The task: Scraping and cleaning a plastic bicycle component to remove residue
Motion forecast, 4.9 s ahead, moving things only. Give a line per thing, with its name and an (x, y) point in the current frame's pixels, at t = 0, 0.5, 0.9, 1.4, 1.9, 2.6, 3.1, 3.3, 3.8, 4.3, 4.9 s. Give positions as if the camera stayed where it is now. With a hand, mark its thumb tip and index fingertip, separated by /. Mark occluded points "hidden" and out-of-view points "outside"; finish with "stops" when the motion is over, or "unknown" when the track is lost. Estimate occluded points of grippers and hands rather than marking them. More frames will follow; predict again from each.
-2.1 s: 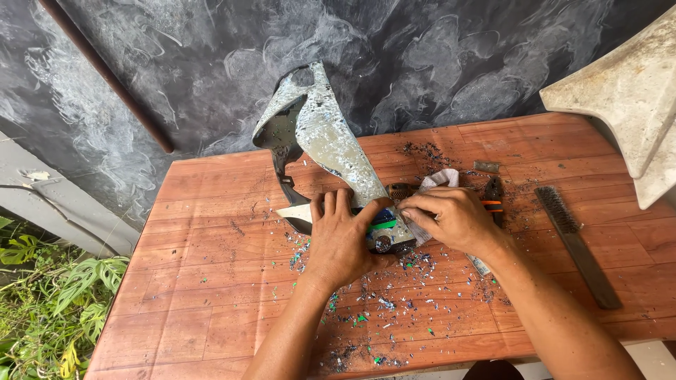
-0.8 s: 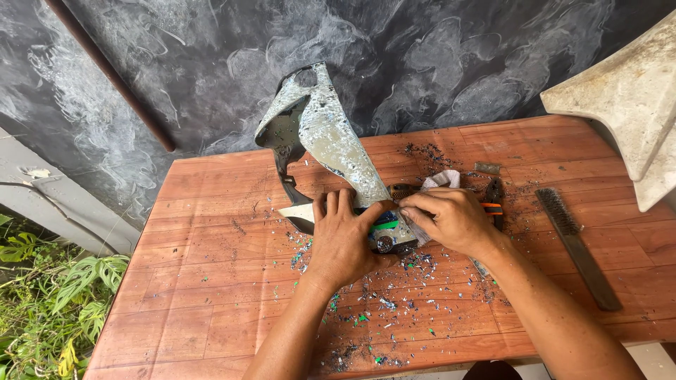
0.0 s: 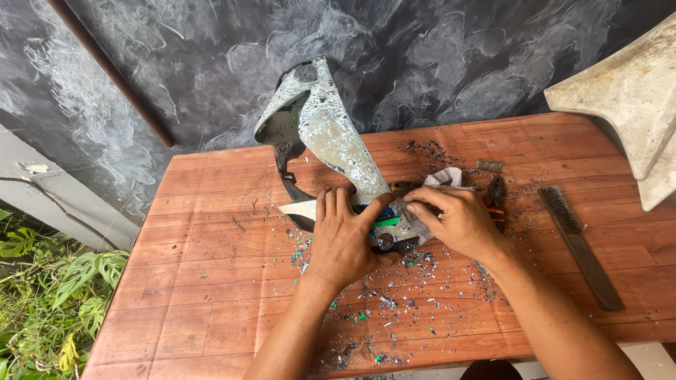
orange and black utility knife: (452, 206) (451, 210) (457, 214) (451, 211) (455, 217) (455, 219) (452, 224) stops
left hand: (393, 261)/(388, 196) (401, 259)/(393, 199) (401, 259)/(394, 211) (399, 261)/(394, 205) (399, 260)/(396, 214) (401, 259)/(395, 216) (399, 259)/(394, 209) (400, 259)/(395, 210) (399, 256)/(391, 216) (398, 258)/(394, 204) (400, 260)/(393, 201)
right hand: (413, 201)/(405, 197) (410, 206)/(401, 201) (413, 213)/(403, 208) (410, 207)/(401, 201) (415, 220)/(406, 216) (413, 220)/(404, 221) (413, 215)/(404, 211) (414, 215)/(405, 214) (411, 221)/(401, 222) (413, 215)/(407, 209) (418, 211)/(411, 207)

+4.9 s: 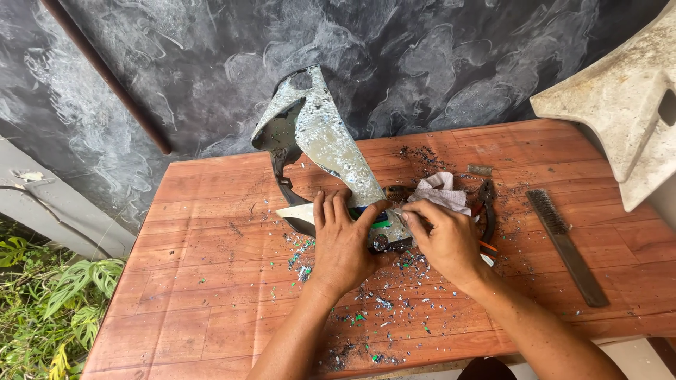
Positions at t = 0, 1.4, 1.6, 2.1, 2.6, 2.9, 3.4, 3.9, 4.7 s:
left hand: (394, 261)/(386, 203) (393, 261)/(386, 224) (392, 260)/(385, 221) (392, 260)/(387, 212) (393, 259)/(384, 218) (394, 259)/(383, 223) (392, 261)/(387, 216) (392, 260)/(386, 216) (393, 258)/(384, 221)
right hand: (410, 212)/(404, 209) (402, 226)/(393, 226) (403, 224)/(394, 223) (403, 222)/(397, 216) (400, 224)/(392, 222) stops

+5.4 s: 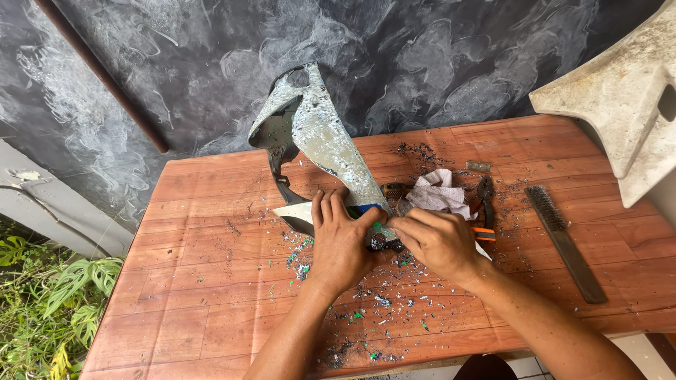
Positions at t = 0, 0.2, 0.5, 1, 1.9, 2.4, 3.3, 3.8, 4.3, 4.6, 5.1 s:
orange and black utility knife: (438, 229) (438, 225) (443, 210) (450, 217) (434, 207) (434, 220) (434, 222) (431, 220) (432, 213) stops
left hand: (390, 257)/(379, 219) (392, 259)/(378, 211) (396, 224)/(365, 192) (371, 210)/(357, 184) (400, 253)/(375, 193) (392, 261)/(378, 196) (391, 260)/(379, 202) (391, 260)/(377, 197) stops
right hand: (397, 226)/(388, 223) (397, 222)/(389, 220) (414, 205)/(406, 196) (413, 210)/(402, 182) (399, 200)/(390, 196) (395, 203)/(390, 197) (396, 209)/(389, 206) (394, 204)/(388, 199) (393, 205)/(385, 204) (394, 199)/(386, 195) (389, 203)/(380, 200)

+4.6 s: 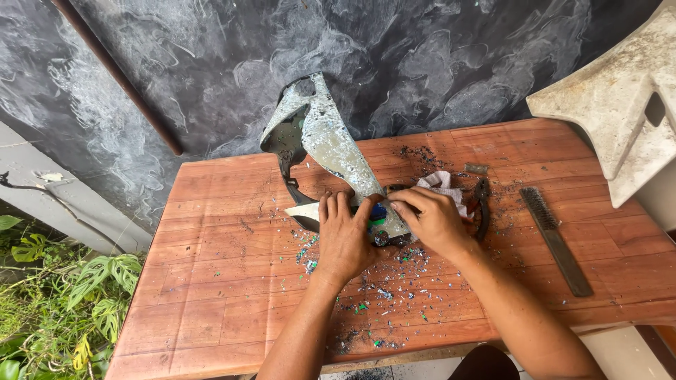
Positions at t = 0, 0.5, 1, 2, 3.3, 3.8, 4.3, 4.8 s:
orange and black utility knife: (431, 208) (428, 209) (429, 204) (437, 223) (435, 221) (431, 227) stops
left hand: (393, 254)/(378, 198) (394, 256)/(377, 200) (393, 254)/(377, 200) (391, 254)/(384, 211) (390, 255)/(382, 209) (390, 254)/(382, 203) (392, 254)/(380, 208) (391, 253)/(380, 200)
right hand: (396, 200)/(388, 196) (391, 203)/(383, 200) (391, 201)/(382, 198) (401, 220)/(395, 220) (399, 215)/(393, 213) (399, 210)/(393, 209) (399, 215)/(393, 216) (398, 210)/(394, 208)

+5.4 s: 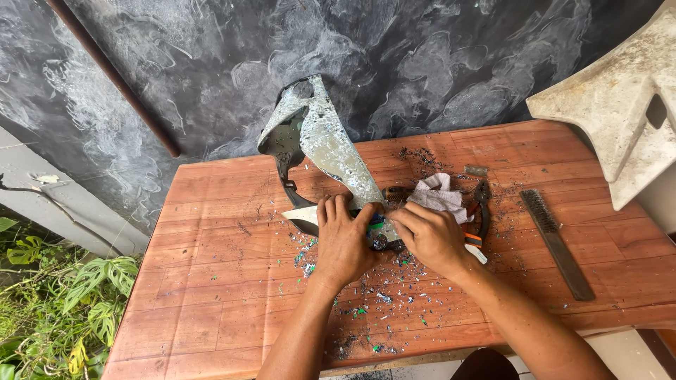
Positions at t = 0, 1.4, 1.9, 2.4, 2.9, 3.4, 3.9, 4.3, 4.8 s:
orange and black utility knife: (432, 228) (429, 223) (427, 224) (427, 215) (434, 215) (439, 225) (435, 233) (437, 229) (433, 237)
left hand: (390, 257)/(378, 211) (389, 257)/(375, 206) (389, 258)/(376, 203) (390, 258)/(373, 208) (373, 215)/(371, 200) (390, 240)/(370, 199) (386, 238)/(371, 198) (388, 242)/(370, 198) (384, 236)/(370, 197)
right hand: (396, 219)/(390, 218) (395, 210)/(388, 209) (392, 213)/(386, 211) (392, 216)/(385, 213) (408, 213)/(394, 199) (407, 235)/(398, 234) stops

